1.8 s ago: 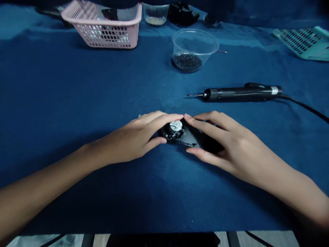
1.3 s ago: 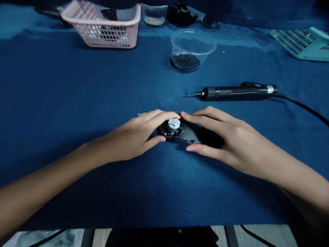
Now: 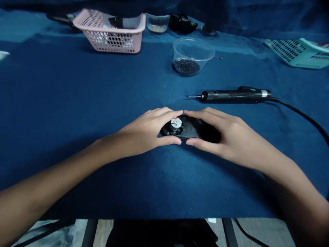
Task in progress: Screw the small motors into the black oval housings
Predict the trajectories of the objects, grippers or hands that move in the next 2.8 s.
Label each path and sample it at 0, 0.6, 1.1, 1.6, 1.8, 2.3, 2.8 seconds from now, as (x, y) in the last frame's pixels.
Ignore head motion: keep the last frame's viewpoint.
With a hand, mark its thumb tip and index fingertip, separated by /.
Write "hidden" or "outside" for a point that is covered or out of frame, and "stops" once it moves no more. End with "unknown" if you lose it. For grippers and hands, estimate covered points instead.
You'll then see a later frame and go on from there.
left hand: (180, 140)/(185, 113) (175, 140)/(182, 114) (169, 140)/(182, 113) (169, 141)/(183, 111) (171, 141)/(181, 113) (174, 143)/(178, 118) (174, 143)/(178, 118)

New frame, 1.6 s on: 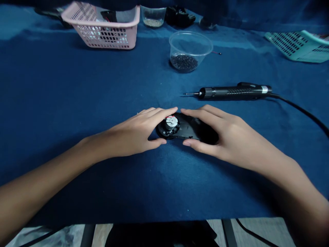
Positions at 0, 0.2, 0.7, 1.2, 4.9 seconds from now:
black oval housing with small wired motor: (187, 128) (187, 128) (188, 131) (187, 131) (181, 132)
left hand: (165, 140)/(179, 109) (167, 141)/(177, 111) (170, 143)/(175, 117) (171, 143)/(175, 117) unknown

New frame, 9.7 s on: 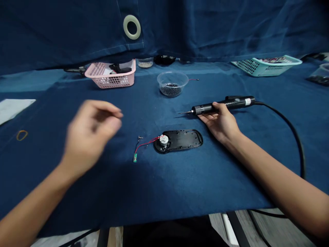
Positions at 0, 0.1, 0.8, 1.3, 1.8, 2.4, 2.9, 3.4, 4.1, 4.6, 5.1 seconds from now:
black oval housing with small wired motor: (178, 141) (178, 141) (176, 137) (174, 138) (174, 145) (173, 144) (173, 146) (173, 146) (171, 145) stops
black corded electric screwdriver: (221, 106) (221, 106) (223, 103) hidden hidden (203, 76) (199, 79) (194, 81) (214, 89) hidden hidden
left hand: (131, 125)/(129, 114) (147, 141)/(146, 121) (169, 155)/(168, 129) (167, 151)/(168, 131) (164, 159)/(167, 137) (165, 158)/(167, 136) (165, 159)/(166, 137) (165, 159)/(166, 137) (163, 159)/(166, 137) (159, 158)/(165, 136) (160, 158)/(164, 136)

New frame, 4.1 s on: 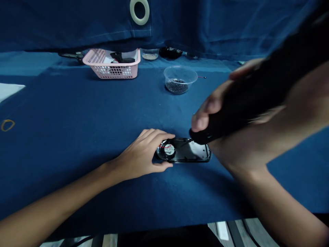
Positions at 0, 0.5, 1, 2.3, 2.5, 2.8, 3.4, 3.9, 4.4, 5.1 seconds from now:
black oval housing with small wired motor: (184, 150) (183, 150) (183, 150) (181, 151) (182, 153) (175, 146) (183, 147) (187, 148) (176, 149) (172, 147)
black corded electric screwdriver: (267, 86) hidden hidden (200, 102) (198, 106) stops
left hand: (170, 162)/(174, 139) (166, 161)/(174, 137) (166, 161)/(173, 138) (159, 161)/(174, 135) (160, 161)/(174, 135) (160, 157)/(165, 126) (158, 134)/(164, 128) (159, 135)/(165, 128) (166, 153)/(165, 125) (167, 155)/(165, 122)

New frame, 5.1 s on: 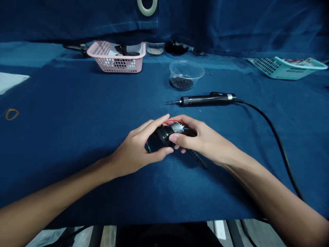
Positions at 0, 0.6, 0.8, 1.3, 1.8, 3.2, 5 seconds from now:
black oval housing with small wired motor: (178, 139) (180, 138) (181, 138) (183, 117) (153, 98) (176, 122) (180, 142)
black corded electric screwdriver: (206, 100) (206, 100) (206, 100) (206, 100) (206, 100) (206, 100) (230, 85)
left hand: (171, 149)/(170, 116) (169, 145)/(165, 115) (170, 145)/(166, 115) (155, 118)/(167, 122) (146, 110)/(169, 123) (155, 123)/(166, 120) (169, 159)/(170, 133)
right hand: (166, 135)/(166, 125) (173, 123)/(164, 123) (177, 117)/(165, 122) (186, 108)/(171, 121) (174, 125)/(171, 124) (178, 120)/(173, 124) (213, 84)/(208, 90)

